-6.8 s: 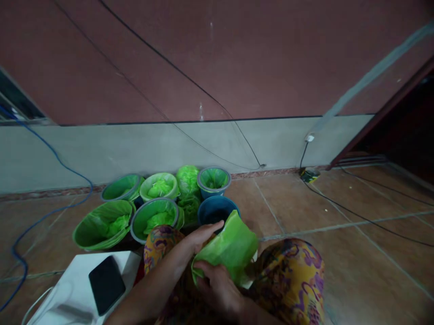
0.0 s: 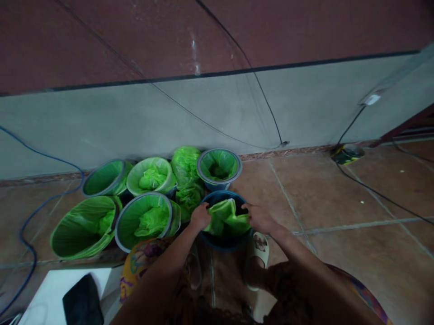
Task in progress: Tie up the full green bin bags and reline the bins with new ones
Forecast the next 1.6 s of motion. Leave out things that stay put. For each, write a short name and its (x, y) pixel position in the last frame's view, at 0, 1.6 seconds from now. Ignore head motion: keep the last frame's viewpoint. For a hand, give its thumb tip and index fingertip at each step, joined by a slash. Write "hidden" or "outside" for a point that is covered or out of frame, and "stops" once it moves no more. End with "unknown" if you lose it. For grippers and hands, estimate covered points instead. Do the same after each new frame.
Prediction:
green bin bag: (227, 219) (234, 234)
left hand: (208, 216)/(211, 206) (197, 212)/(200, 209)
right hand: (250, 219)/(241, 209) (257, 213)/(256, 207)

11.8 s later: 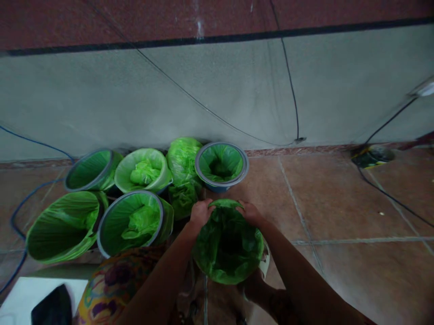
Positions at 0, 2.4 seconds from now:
green bin bag: (229, 244) (226, 231)
grey plastic bin rim ring: (222, 163) (226, 231)
left hand: (214, 207)/(213, 205) (195, 221)/(195, 217)
right hand: (236, 207)/(233, 208) (259, 225)/(258, 223)

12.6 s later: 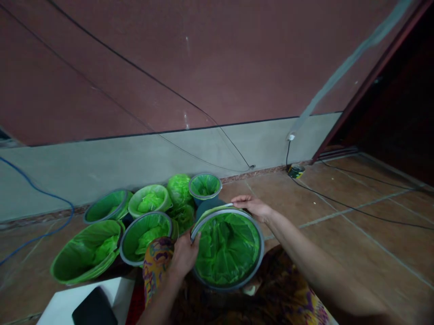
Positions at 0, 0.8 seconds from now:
green bin bag: (227, 247) (227, 266)
grey plastic bin rim ring: (227, 248) (227, 261)
left hand: (198, 233)/(199, 233) (213, 236)/(215, 227)
right hand: (232, 206)/(232, 205) (223, 235)/(218, 224)

